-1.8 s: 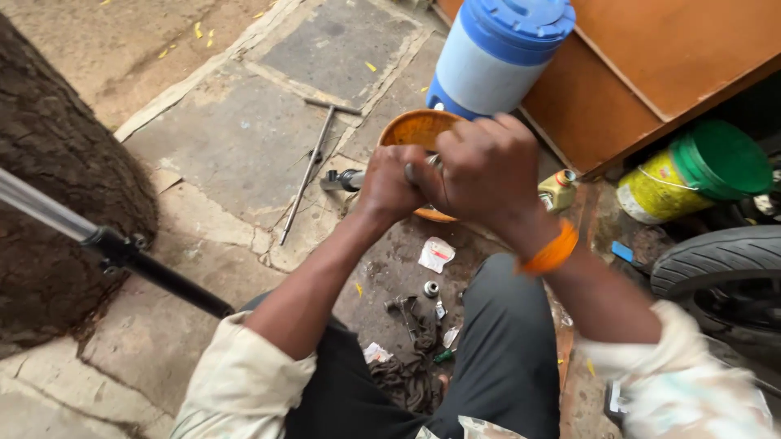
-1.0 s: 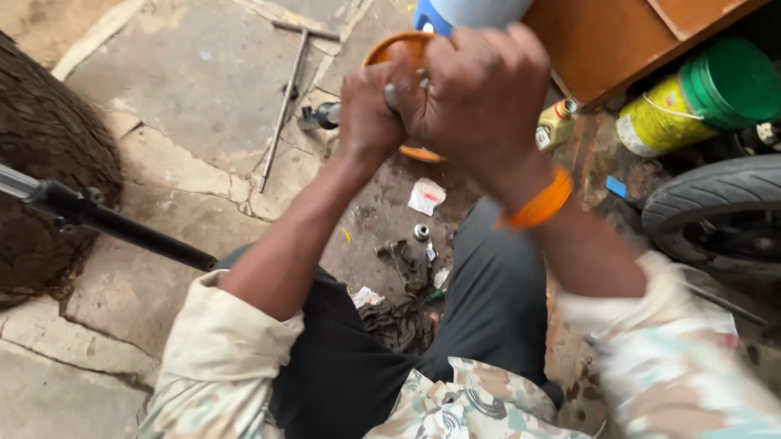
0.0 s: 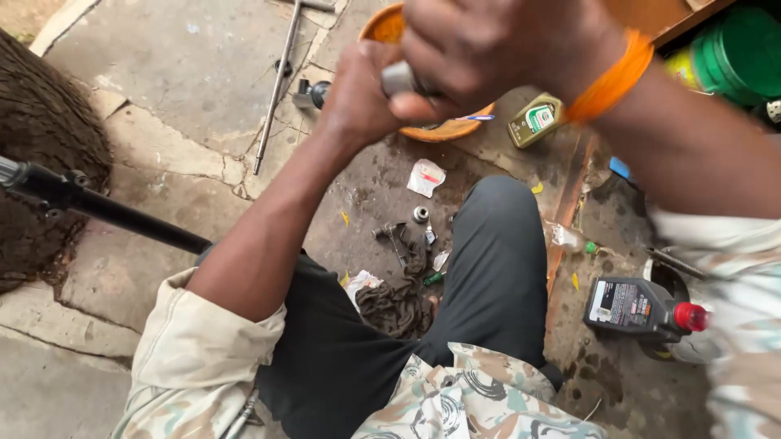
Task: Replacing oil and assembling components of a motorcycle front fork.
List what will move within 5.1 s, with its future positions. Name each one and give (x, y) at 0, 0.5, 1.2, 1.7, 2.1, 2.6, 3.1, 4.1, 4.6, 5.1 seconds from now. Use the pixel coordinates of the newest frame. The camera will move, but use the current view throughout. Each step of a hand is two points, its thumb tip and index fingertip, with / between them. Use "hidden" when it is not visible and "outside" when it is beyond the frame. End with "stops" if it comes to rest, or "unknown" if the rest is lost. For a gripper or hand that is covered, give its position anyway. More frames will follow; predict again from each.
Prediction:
capped chrome and black fork leg: (327, 93) (326, 71) (329, 90) (326, 79) (331, 70) (338, 65) (344, 71) (337, 70) (325, 77) (320, 49)
left hand: (417, 85)/(410, 75) (430, 31)/(410, 42) (430, 92)/(413, 94) (419, 75)/(406, 55) (430, 80)/(418, 74) (435, 36)/(423, 29) (442, 127)/(439, 109) (432, 61)/(418, 50) (428, 139)/(435, 115) (434, 22)/(417, 28)
right hand: (403, 96)/(460, 45) outside/(454, 27) (399, 56)/(446, 54) (388, 88)/(462, 18) (397, 57)/(458, 32) (392, 38)/(487, 11) (434, 140)/(471, 57) (406, 72)/(492, 12) (414, 129)/(430, 65) outside

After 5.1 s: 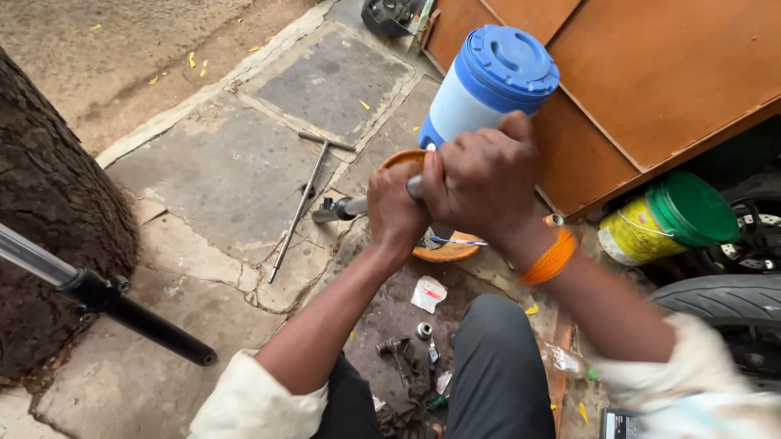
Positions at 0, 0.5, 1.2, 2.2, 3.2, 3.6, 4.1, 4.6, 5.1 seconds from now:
capped chrome and black fork leg: (361, 205) (366, 227) (378, 217) (425, 220) (392, 215) (412, 186) (424, 165) (425, 223) (409, 242)
left hand: (443, 186)/(430, 189) (457, 233)/(434, 217) (457, 245)/(453, 228) (466, 179)/(448, 177) (436, 137)/(424, 137) (446, 139)/(428, 128) (455, 164)/(441, 139) (456, 108)/(457, 116) (490, 114)/(474, 112)
right hand: (430, 156)/(457, 177) (434, 246)/(486, 199) (453, 228)/(489, 219) (454, 139)/(441, 125) (443, 128)/(448, 160) (423, 109)/(427, 135) (450, 67)/(445, 118) (478, 82)/(469, 110) (425, 123)/(417, 134)

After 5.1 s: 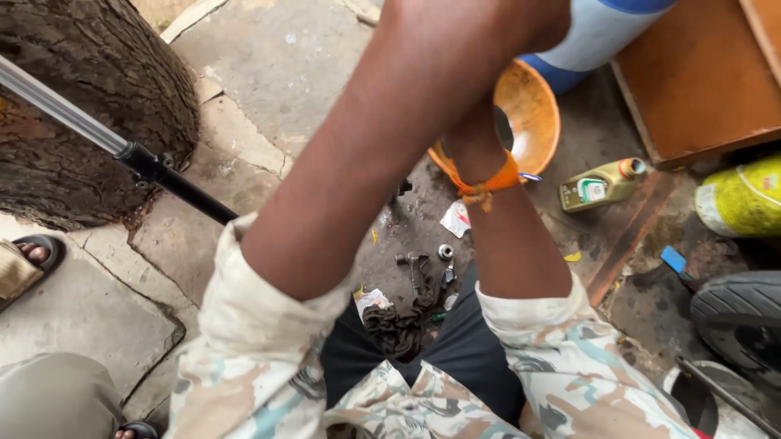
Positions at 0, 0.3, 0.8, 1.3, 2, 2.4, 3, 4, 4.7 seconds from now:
capped chrome and black fork leg: (406, 183) hidden hidden hidden (431, 288) (423, 285) (419, 354) (274, 172) (246, 151)
left hand: (523, 30)/(499, 26) (507, 17)/(499, 1) (523, 25)/(517, 3) (548, 22)/outside (542, 95)/(490, 64) (387, 201)/(375, 175) (416, 255)/(431, 265) (319, 211)/(313, 216) (271, 217)/(267, 217)
right hand: (458, 31)/(451, 44) (458, 53)/(449, 54) (450, 37)/(432, 22) (431, 48)/(421, 21) (416, 65)/(443, 39) (426, 115)/(428, 136) (423, 357)/(441, 363) (365, 312)/(353, 293) (373, 316)/(370, 304)

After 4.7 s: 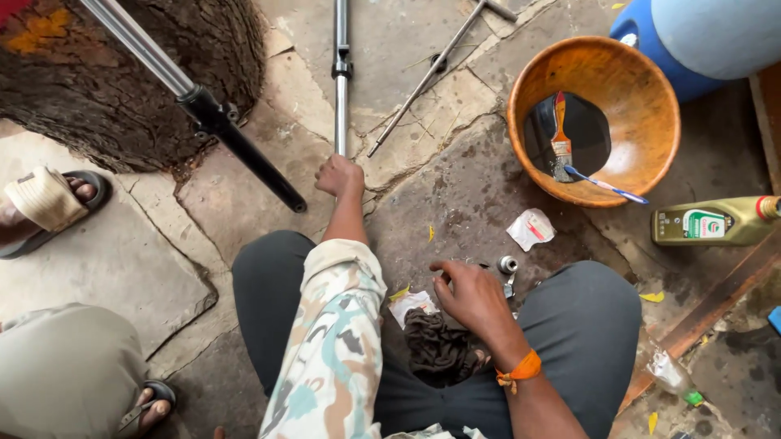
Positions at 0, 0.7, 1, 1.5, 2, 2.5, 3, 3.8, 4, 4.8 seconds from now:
capped chrome and black fork leg: (342, 83) (353, 96) stops
open-ended chrome and black fork leg: (195, 100) (195, 100) (149, 76) (322, 84) (456, 137) (470, 152) (469, 178) (460, 210) (448, 154) (397, 105)
left hand: (342, 165)/(337, 164) (271, 65)/(251, 45) (135, 17)/(98, 33) outside/(329, 27) (509, 89)/(492, 108) (562, 108)/(522, 120) (530, 175)/(510, 169) (503, 212)/(505, 195) (500, 122)/(488, 123) (565, 207)/(556, 192)
right hand: (438, 281)/(434, 269) (462, 240)/(462, 226) (456, 251)/(456, 234) (458, 246)/(457, 233) (475, 233)/(476, 221) (471, 221)/(475, 206) (468, 211)/(477, 198) (457, 219)/(458, 195) (463, 217)/(466, 186) (468, 188)/(466, 158)

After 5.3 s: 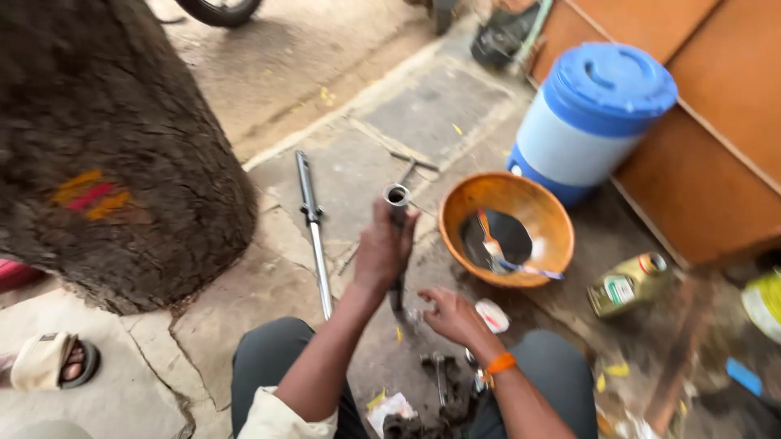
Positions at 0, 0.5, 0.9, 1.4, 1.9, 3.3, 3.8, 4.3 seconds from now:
open-ended chrome and black fork leg: (397, 250) (390, 246) (389, 247) (389, 249) (388, 252) hidden (385, 243) (368, 246)
dark grey oil bottle with red spout: outside outside outside outside outside outside (714, 368) (471, 256)
left hand: (411, 214)/(382, 187) (418, 220)/(387, 190) (413, 219)/(385, 202) (414, 227)/(389, 212) (410, 242)/(395, 236) unknown
right hand: (423, 313)/(421, 295) (421, 311)/(421, 297) (420, 313)/(417, 301) (415, 316)/(411, 304) (417, 303)/(415, 289) outside (701, 390)/outside (467, 263)/(503, 234)

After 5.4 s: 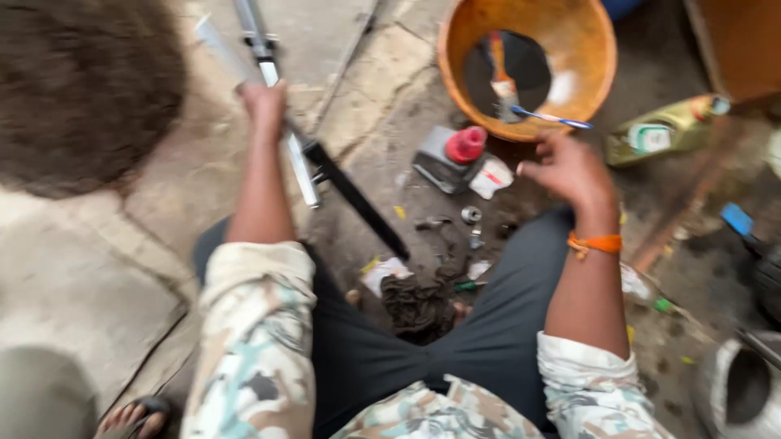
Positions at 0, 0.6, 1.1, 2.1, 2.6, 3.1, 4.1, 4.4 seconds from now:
open-ended chrome and black fork leg: (303, 141) (302, 161) (335, 166) (312, 196) stops
dark grey oil bottle with red spout: (449, 161) (449, 161) (449, 161) (449, 161) (449, 161) (437, 149) (439, 154) (435, 157)
gold oil bottle with green label: (661, 133) (661, 133) (762, 83) (383, 111) (336, 67) (310, 42) outside (321, 31)
left hand: (276, 83)/(247, 83) (278, 102)/(260, 97) (296, 85)/(248, 91) (347, 171)/(353, 74) (355, 142)/(316, 42) (334, 98)/(272, 9) (312, 62)/outside (336, 82)/outside
right hand: (525, 170)/(537, 133) (656, 113)/(731, 104) (754, 98)/outside (438, 99)/(343, 50) (431, 71)/outside (444, 172)/(471, 125) (434, 175)/(466, 158) (424, 177)/(460, 164)

